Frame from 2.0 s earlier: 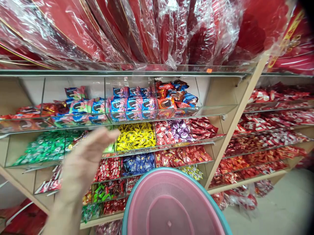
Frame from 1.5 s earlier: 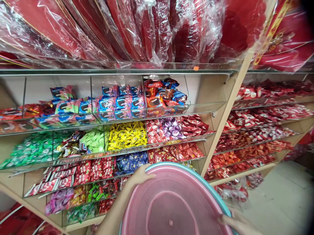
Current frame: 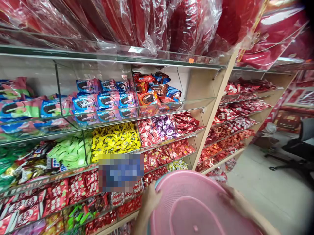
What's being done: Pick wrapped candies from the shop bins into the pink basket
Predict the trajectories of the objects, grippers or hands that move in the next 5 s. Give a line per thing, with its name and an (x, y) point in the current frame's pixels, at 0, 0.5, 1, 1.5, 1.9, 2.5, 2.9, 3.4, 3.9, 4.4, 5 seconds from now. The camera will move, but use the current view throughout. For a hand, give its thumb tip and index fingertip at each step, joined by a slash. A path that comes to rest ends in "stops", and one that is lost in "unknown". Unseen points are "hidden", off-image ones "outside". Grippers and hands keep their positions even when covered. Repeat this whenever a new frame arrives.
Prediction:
pink basket nested in a teal basket: (196, 209) (177, 198) (181, 193) (179, 196) (180, 194) (178, 191) (179, 190) (180, 191) (180, 190) (181, 194) (183, 201)
purple and white wrapped candy: hidden hidden hidden hidden hidden hidden hidden hidden (177, 125) (176, 162) (172, 187)
left hand: (160, 189)/(156, 183) (162, 171)/(156, 167) (167, 166)/(159, 163) (161, 167)/(152, 166) (161, 167)/(151, 166) (158, 164)/(148, 163) (158, 164)/(148, 163) (159, 163)/(149, 163) (159, 163)/(149, 162) (161, 162)/(151, 162) (165, 167)/(155, 167)
right hand: (218, 191)/(212, 182) (186, 172)/(180, 163) (182, 166)/(177, 157) (185, 148)/(184, 152) (184, 133)/(182, 130) (179, 127)/(175, 122) (175, 128)/(173, 123) (176, 127)/(174, 124) (177, 128)/(174, 124) (179, 164)/(177, 160) (173, 188)/(172, 177)

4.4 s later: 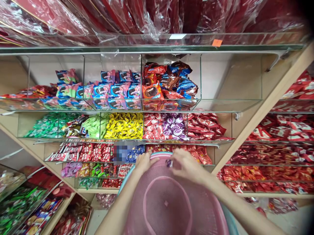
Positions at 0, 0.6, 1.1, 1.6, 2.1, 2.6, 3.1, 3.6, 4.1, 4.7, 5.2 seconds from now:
pink basket nested in a teal basket: (169, 195) (170, 202) (171, 199) (172, 197) (172, 198) (171, 198) (171, 203) (172, 206) (172, 205) (170, 195) (171, 196)
purple and white wrapped candy: (169, 163) (164, 184) (163, 184) (163, 182) (164, 181) (163, 181) (164, 182) (164, 184) (165, 189) (162, 183) (163, 182)
purple and white wrapped candy: hidden hidden hidden hidden (183, 137) (185, 135) (169, 178) (162, 178) (162, 182) (159, 178) (160, 177)
left hand: (159, 158)/(152, 154) (162, 164)/(155, 160) (162, 163)/(154, 161) (162, 161)/(154, 159) (162, 161)/(154, 158) (162, 161)/(154, 158) (163, 162)/(155, 158) (164, 162)/(156, 158) (166, 165)/(157, 160) (160, 162)/(152, 158) (161, 160)/(153, 157)
right hand: (172, 166)/(171, 162) (165, 186)/(168, 176) (185, 138)/(187, 133) (182, 136)/(185, 136) (183, 136)/(187, 137) (185, 133)/(195, 139) (171, 175)/(177, 178) (164, 181)/(165, 178) (165, 183)/(164, 176) (182, 136)/(180, 129) (181, 135)/(179, 129)

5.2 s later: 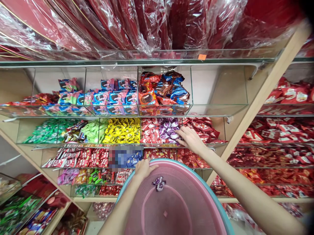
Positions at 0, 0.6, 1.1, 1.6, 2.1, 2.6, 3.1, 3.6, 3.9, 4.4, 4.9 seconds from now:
pink basket nested in a teal basket: (169, 200) (170, 206) (168, 205) (168, 205) (168, 200) (166, 200) (166, 200) (166, 203) (166, 207) (166, 207) (166, 204)
purple and white wrapped candy: (175, 136) (175, 139) (171, 188) (169, 186) (172, 188) (169, 187) (169, 188) (169, 188) (169, 188) (167, 192) (169, 189)
purple and white wrapped candy: hidden hidden hidden hidden hidden hidden (174, 124) (177, 130) (166, 166) (163, 184) (167, 182)
right hand: (177, 139)/(175, 133) (178, 143)/(176, 136) (174, 189)/(172, 185) (174, 187)/(170, 182) (177, 146)/(176, 144) (180, 126)/(175, 122) (179, 126)/(176, 124) (179, 133)/(176, 126) (170, 170)/(167, 165) (168, 180)/(166, 181) (168, 158)/(169, 157)

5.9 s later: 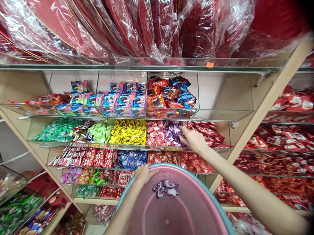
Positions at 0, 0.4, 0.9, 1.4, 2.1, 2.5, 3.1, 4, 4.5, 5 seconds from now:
pink basket nested in a teal basket: (170, 204) (179, 216) (183, 227) (161, 215) (160, 203) (160, 197) (161, 194) (162, 195) (161, 205) (159, 208)
purple and white wrapped candy: (160, 193) (168, 198) (171, 207) (154, 196) (153, 194) (153, 192) (153, 192) (154, 192) (154, 191) hidden
purple and white wrapped candy: (158, 187) (164, 192) (167, 201) hidden hidden hidden hidden hidden hidden hidden
purple and white wrapped candy: (173, 192) (179, 198) (183, 207) (164, 200) (162, 197) (164, 195) (165, 195) (165, 194) (165, 194) hidden
purple and white wrapped candy: (170, 184) (173, 193) (177, 199) hidden hidden (163, 187) (164, 187) (164, 186) (164, 186) hidden
purple and white wrapped candy: (180, 133) (170, 180) (177, 190) (159, 183) (158, 182) (156, 180) (159, 180) (160, 180) (160, 180) hidden
purple and white wrapped candy: hidden hidden hidden hidden hidden hidden hidden (175, 126) (177, 141) (160, 189)
left hand: (158, 170)/(151, 166) (165, 174)/(157, 170) (168, 179)/(159, 177) (157, 173)/(150, 169) (155, 172)/(150, 167) stops
right hand: (181, 135)/(182, 131) (174, 183)/(173, 178) (183, 194)/(181, 188) (164, 186)/(163, 182) (163, 185)/(162, 181) (162, 173)/(161, 171) (175, 129)/(176, 126) (173, 126)/(178, 124) (174, 146)/(180, 137) (160, 192)/(162, 187)

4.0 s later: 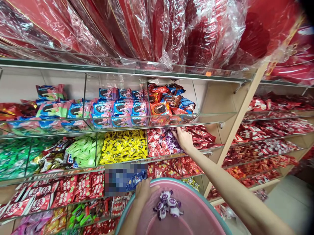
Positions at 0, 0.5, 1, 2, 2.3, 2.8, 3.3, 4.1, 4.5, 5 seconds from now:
pink basket nested in a teal basket: (172, 213) (174, 227) (173, 232) (173, 234) (173, 232) (174, 232) (173, 229) (175, 226) stops
purple and white wrapped candy: (174, 133) (183, 148) (169, 207) (165, 200) (163, 198) (165, 195) (167, 209) (171, 204) stops
right hand: (172, 132)/(176, 130) (181, 155)/(184, 144) (170, 211)/(170, 204) (168, 198)/(166, 191) (168, 199)/(165, 192) (168, 198)/(168, 194) (168, 209)/(168, 204) (167, 141)/(174, 146) (166, 140)/(173, 147) (169, 138)/(175, 146)

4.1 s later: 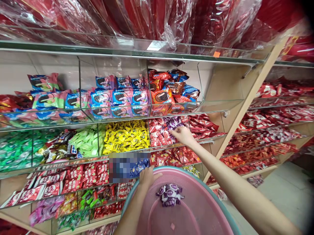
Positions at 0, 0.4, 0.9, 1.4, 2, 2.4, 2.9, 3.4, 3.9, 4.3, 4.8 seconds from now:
pink basket nested in a teal basket: (177, 207) (177, 207) (176, 207) (177, 211) (177, 213) (176, 209) (176, 206) (177, 207) (176, 207) (177, 212) (177, 215)
purple and white wrapped candy: hidden (170, 131) (173, 129) (180, 140) (191, 210) (186, 206) (186, 207) (186, 206) (186, 206) (185, 205) hidden
purple and white wrapped candy: hidden hidden hidden hidden hidden hidden hidden (174, 133) (174, 134) (181, 140) (180, 205)
right hand: (169, 131)/(175, 135) (168, 130)/(175, 136) (171, 128)/(177, 135) (181, 138)/(183, 140) (185, 202)/(188, 200) (183, 184)/(184, 182) (174, 136)/(172, 132) (172, 139)/(173, 135) (172, 136)/(176, 134) (179, 142)/(183, 141) (182, 211)/(181, 204)

